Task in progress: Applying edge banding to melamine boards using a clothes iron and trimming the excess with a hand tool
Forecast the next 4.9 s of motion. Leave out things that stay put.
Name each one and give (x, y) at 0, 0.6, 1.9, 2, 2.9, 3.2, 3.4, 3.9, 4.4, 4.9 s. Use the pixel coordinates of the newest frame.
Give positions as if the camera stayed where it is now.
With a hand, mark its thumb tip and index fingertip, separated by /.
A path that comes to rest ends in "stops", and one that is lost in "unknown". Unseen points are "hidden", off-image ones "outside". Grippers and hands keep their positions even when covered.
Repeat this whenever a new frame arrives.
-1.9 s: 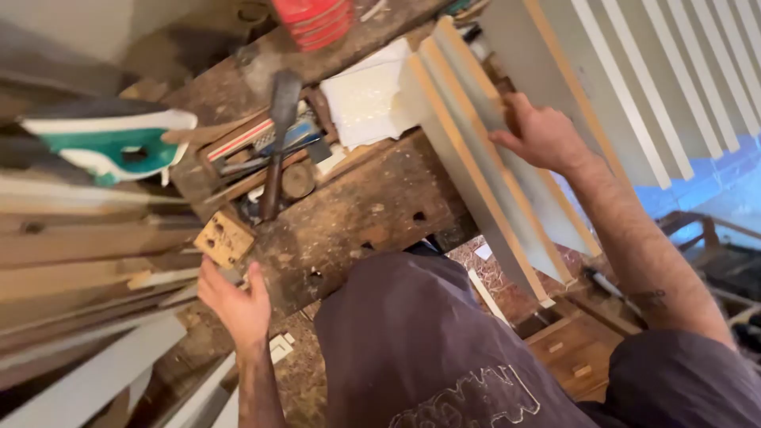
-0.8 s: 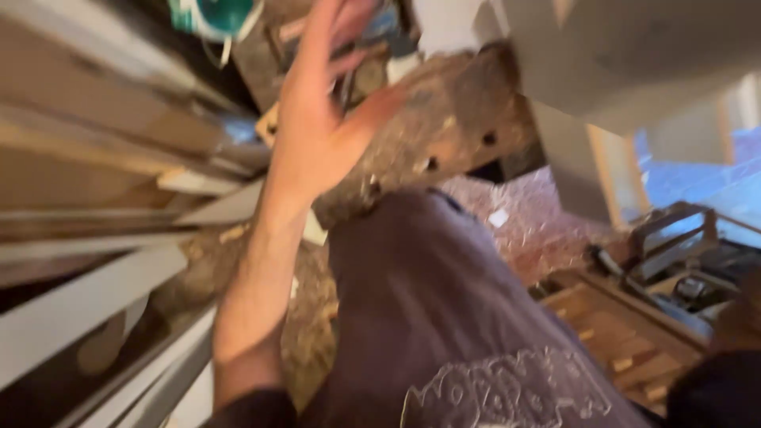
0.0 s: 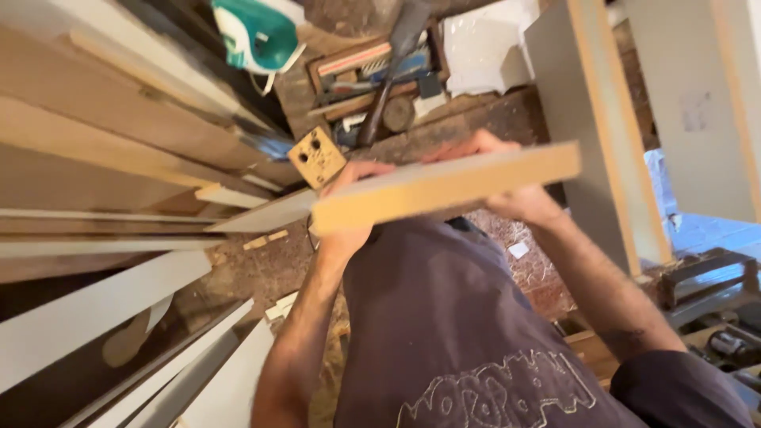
grey melamine board: (442, 184) (426, 214) (438, 149) (438, 160) (429, 234) (417, 248) (385, 254) (379, 256) (436, 215) (436, 198)
white edge banding strip: hidden hidden hidden outside (664, 250) (491, 228) (417, 226) (399, 218) (442, 187) (450, 169)
left hand: (395, 194)/(388, 169) (374, 226)/(384, 197) (396, 176)/(370, 137) (387, 191)/(371, 149) (362, 257)/(326, 193) (369, 256)/(337, 191) (365, 258)/(343, 198) (346, 278)/(325, 190) (343, 234)/(335, 178) (333, 225)/(326, 176)
right hand: (461, 193)/(446, 164) outside unknown

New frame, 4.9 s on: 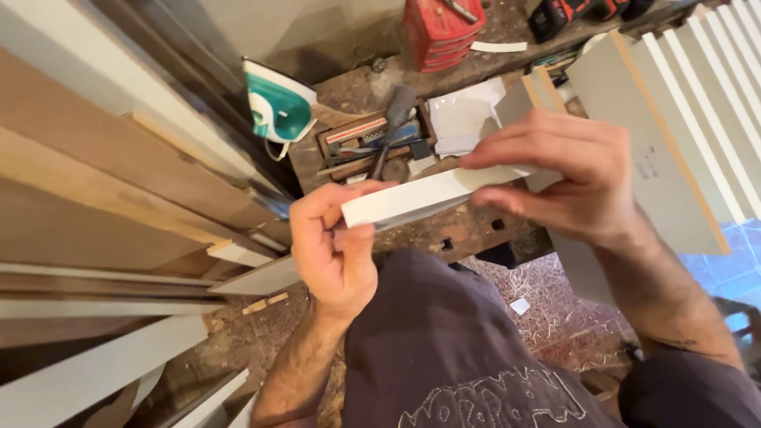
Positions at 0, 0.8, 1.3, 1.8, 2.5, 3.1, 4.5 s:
grey melamine board: (434, 209) (434, 204) (441, 201) (455, 216) (451, 209) (472, 224) hidden
teal and white clothes iron: (278, 105) (278, 105) (278, 105) (284, 103) (127, 150) (369, 296) (535, 209)
white edge banding strip: (442, 188) (437, 186) (446, 183) (472, 199) (465, 187) (476, 196) hidden
left hand: (359, 229)/(352, 198) (357, 227)/(347, 197) (334, 243)/(319, 179) (296, 123)/(261, 119) (66, 83)/(27, 80) (371, 295)/(375, 192) (485, 263)/(505, 176)
right hand: (471, 200)/(477, 169) (473, 200)/(477, 158) (479, 194)/(483, 154) (501, 212)/(499, 171) (490, 199)/(495, 159) (489, 202)/(494, 178) (466, 222)/(463, 185)

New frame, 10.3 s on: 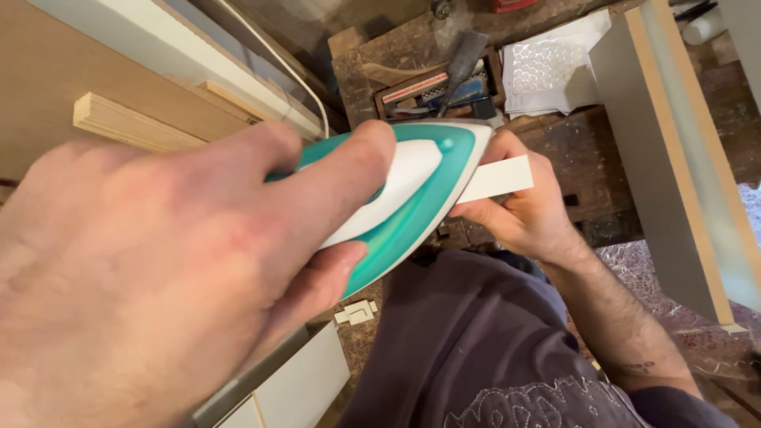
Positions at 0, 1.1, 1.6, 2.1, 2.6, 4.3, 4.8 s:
grey melamine board: (476, 200) (445, 170) (452, 152) (444, 152) (519, 151) (443, 134) (440, 153)
teal and white clothes iron: hidden (220, 201) (276, 59) (315, 13) (317, 53) (324, 56) (324, 56)
white edge banding strip: (482, 182) (443, 158) (480, 149) (489, 166) (588, 139) (505, 69) (486, 78)
right hand: (454, 210)/(472, 171) (445, 178)/(460, 148) (443, 168)/(456, 134) (438, 160)/(456, 135) (532, 149)/(535, 141) unknown

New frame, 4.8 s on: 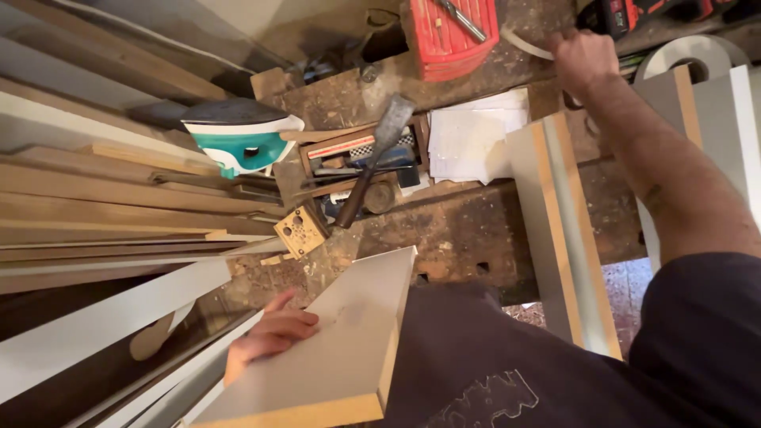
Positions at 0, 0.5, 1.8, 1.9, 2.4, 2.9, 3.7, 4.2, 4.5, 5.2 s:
grey melamine board: (333, 345) (277, 378) outside outside outside outside outside outside outside outside
white edge banding strip: (386, 252) hidden hidden hidden outside outside hidden hidden hidden hidden
white edge banding strip: (527, 46) hidden outside outside outside outside (264, 397) (262, 419) (251, 427) outside
left hand: (279, 365)/(282, 349) outside/(237, 367) outside outside outside outside outside/(216, 427) outside/(156, 393) outside/(146, 420) outside/(175, 411)
right hand: (565, 56)/(560, 48) (630, 75)/(626, 82) outside/(349, 421) outside/(331, 416) outside/(335, 402) (335, 414)/(347, 391) outside/(417, 358) (363, 376)/(350, 369) (350, 381)/(333, 369) (326, 398)/(316, 390)

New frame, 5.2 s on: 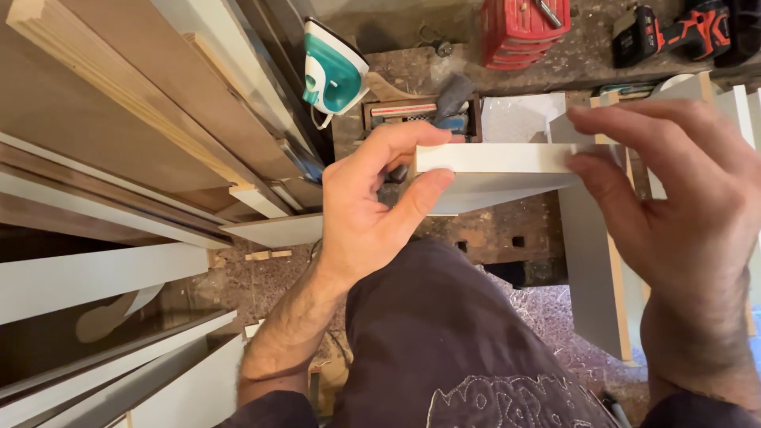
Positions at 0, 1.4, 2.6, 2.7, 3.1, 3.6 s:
grey melamine board: (499, 187) (487, 188) (485, 202) (483, 195) (496, 203) (524, 228)
teal and white clothes iron: (334, 69) (334, 69) (334, 68) (322, 55) (231, 82) (357, 262)
white edge banding strip: (505, 157) (495, 160) (498, 192) (497, 183) (510, 176) (534, 193)
left hand: (445, 173)/(441, 139) (427, 172)/(427, 143) (335, 79)/(310, 77) (325, 71)/(304, 65) (220, 26)/outside (426, 247)/(453, 145)
right hand: (571, 146)/(585, 117) (533, 162)/(533, 158) (535, 205)/(550, 184) (534, 200)/(546, 176) (539, 187)/(555, 172) (547, 194)/(558, 188)

